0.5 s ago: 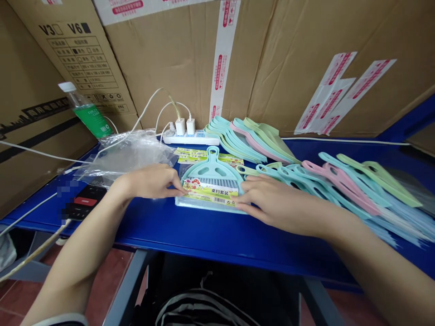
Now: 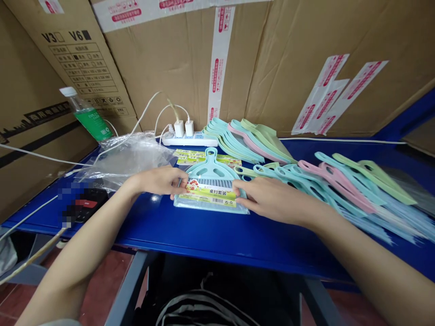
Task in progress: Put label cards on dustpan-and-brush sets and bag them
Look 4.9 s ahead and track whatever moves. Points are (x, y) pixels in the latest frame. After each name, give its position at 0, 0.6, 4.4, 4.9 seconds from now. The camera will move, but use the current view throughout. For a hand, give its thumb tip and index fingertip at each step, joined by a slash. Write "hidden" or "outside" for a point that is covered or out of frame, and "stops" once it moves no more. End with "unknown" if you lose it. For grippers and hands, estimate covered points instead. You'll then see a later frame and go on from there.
bagged light blue dustpan-and-brush set: (211, 186) (206, 184) hidden (328, 145)
green brush with gray bristles: (385, 181) (385, 181) (385, 181) (419, 188)
left hand: (188, 193)/(179, 193) (179, 202)/(174, 200) (202, 194)/(196, 201) (201, 195)/(195, 199)
right hand: (240, 197)/(241, 202) (232, 179)/(226, 178) unknown

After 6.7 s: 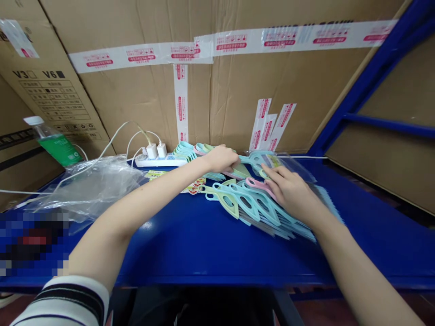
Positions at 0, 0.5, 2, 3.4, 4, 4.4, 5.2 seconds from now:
green dustpan: (232, 164) (225, 158) (173, 229) (176, 241) (176, 243) (177, 244) (175, 249)
green brush with gray bristles: hidden hidden (188, 207) (170, 238) (172, 239) (174, 240) (171, 244)
left hand: (227, 168)/(229, 170) (221, 162)/(217, 167) (149, 195)/(141, 211) (155, 217)/(157, 219) (154, 222)/(159, 221) (155, 224)/(158, 222) (153, 231)/(153, 228)
right hand: (265, 178)/(254, 167) (265, 178)/(252, 164) (161, 226)/(157, 222) (160, 235)/(153, 210) (157, 250)/(152, 211) (160, 251)/(152, 211) (173, 219)/(160, 211)

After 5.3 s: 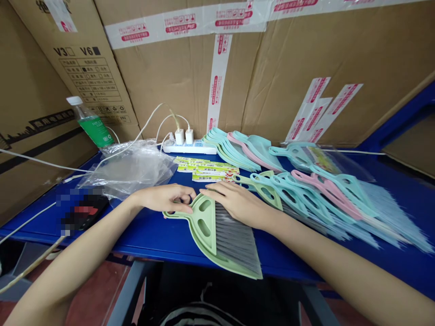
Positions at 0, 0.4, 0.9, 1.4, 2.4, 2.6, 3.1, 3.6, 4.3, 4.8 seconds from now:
green dustpan: (217, 234) (217, 232) (211, 230) (211, 229) (205, 227) (204, 226) (209, 226) stops
green brush with gray bristles: (217, 229) (216, 227) (209, 224) (209, 224) (206, 221) stops
yellow-green label card: hidden hidden hidden hidden (213, 166) (211, 166) (216, 205) (225, 218) (226, 225) (224, 225)
left hand: (197, 215)/(193, 211) (195, 213)/(193, 211) (191, 211)/(186, 210) (190, 213)/(185, 209) (198, 169)/(200, 173) (195, 164)/(196, 168) (198, 178)/(203, 184) (199, 184)/(201, 185) (199, 190)/(197, 195) (198, 191)/(197, 194)
right hand: (218, 196)/(199, 194) (228, 190)/(213, 192) (216, 222)/(219, 204) (220, 206)/(225, 208) (223, 199)/(225, 205) (223, 197)/(225, 203) (226, 180)/(222, 177) (222, 197)/(209, 190) (224, 207)/(211, 194) (223, 212)/(209, 193)

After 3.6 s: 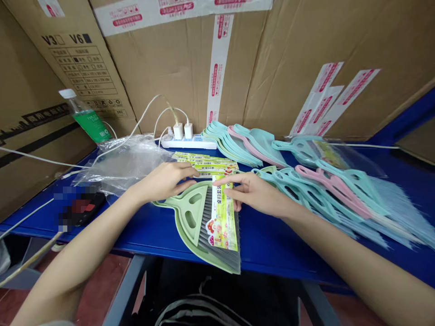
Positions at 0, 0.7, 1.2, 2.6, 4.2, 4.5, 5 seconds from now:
green dustpan: (204, 224) (205, 225) (206, 225) (214, 226) (213, 200) (225, 186) (217, 199)
green brush with gray bristles: (203, 217) (204, 218) (204, 219) (211, 219) (211, 196) (223, 184) (216, 195)
yellow-green label card: (223, 216) (224, 223) (223, 223) (228, 221) (228, 197) (241, 185) (234, 199)
clear plastic bag: hidden hidden hidden (129, 166) hidden (152, 186) (167, 209)
left hand: (196, 180)/(199, 181) (197, 187)/(195, 192) (196, 187)/(195, 191) (201, 186)/(204, 192) unknown
right hand: (221, 194)/(207, 186) (222, 204)/(209, 190) (222, 209)/(207, 189) (233, 179)/(219, 184) (221, 189)/(215, 172) (233, 179)/(229, 161) (229, 191)/(226, 171)

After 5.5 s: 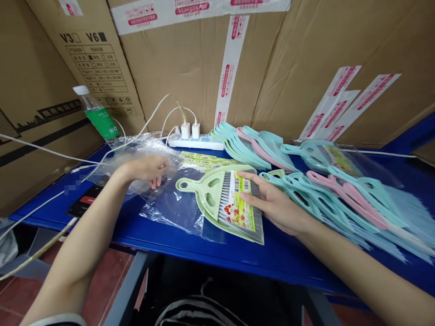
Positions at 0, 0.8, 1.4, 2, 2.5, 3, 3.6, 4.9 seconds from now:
green dustpan: (222, 200) (212, 202) (197, 199) (194, 199) (194, 205) (193, 205) (194, 204) (205, 192)
green brush with gray bristles: (222, 196) (211, 197) (198, 195) (195, 195) (194, 199) (192, 199) (192, 197) (204, 187)
yellow-green label card: (239, 200) (226, 203) (212, 199) (209, 200) (204, 209) (199, 211) (198, 210) (205, 201)
clear plastic bag: (182, 208) (198, 207) (201, 207) (201, 208) (200, 216) (199, 221) (200, 219) (208, 207)
left hand: (165, 173)/(169, 178) (174, 180)/(170, 184) (158, 176)/(163, 180) (157, 174)/(168, 179) (163, 170)/(174, 177) (173, 163)/(173, 162) (173, 164)/(174, 165) (194, 169)/(202, 170)
right hand: (235, 193)/(231, 173) (234, 189)/(225, 175) (234, 196)/(227, 183) (235, 200)/(225, 185) (243, 191)/(228, 186) (242, 200)/(224, 193) (244, 200)/(225, 198) (239, 200)/(224, 196)

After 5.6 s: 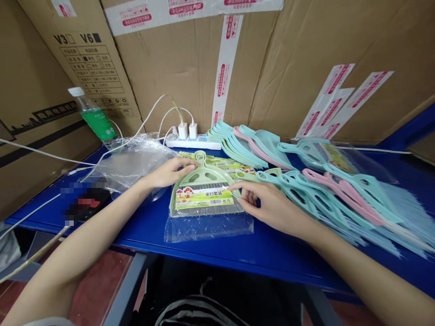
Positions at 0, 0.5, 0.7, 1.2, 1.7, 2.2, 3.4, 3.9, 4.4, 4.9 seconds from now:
green dustpan: (205, 189) (208, 186) (208, 186) (208, 185) (208, 185) (207, 185) (208, 184) (208, 184) (211, 184) (212, 183)
green brush with gray bristles: (204, 185) (207, 181) (206, 181) (207, 181) (207, 180) (207, 180) (207, 180) (208, 180) (210, 180) (211, 178)
yellow-green label card: (205, 197) (207, 192) (207, 192) (207, 192) (207, 192) (207, 192) (211, 193) stops
left hand: (195, 166)/(202, 169) (198, 166)/(204, 166) (199, 170)/(204, 166) (197, 180)/(201, 174) (191, 179)/(198, 173) (191, 183)/(198, 173) (201, 207)/(211, 213) (200, 211)/(211, 214) (201, 209)/(214, 214) (200, 206)/(211, 209)
right hand: (238, 198)/(224, 196) (239, 196)/(227, 197) (239, 195)/(227, 194) (250, 180)/(245, 185) (251, 176)/(246, 179) (246, 175)/(241, 174) (231, 185)/(225, 185) (237, 184)/(225, 174) (242, 185)/(229, 173) (242, 183)/(232, 175)

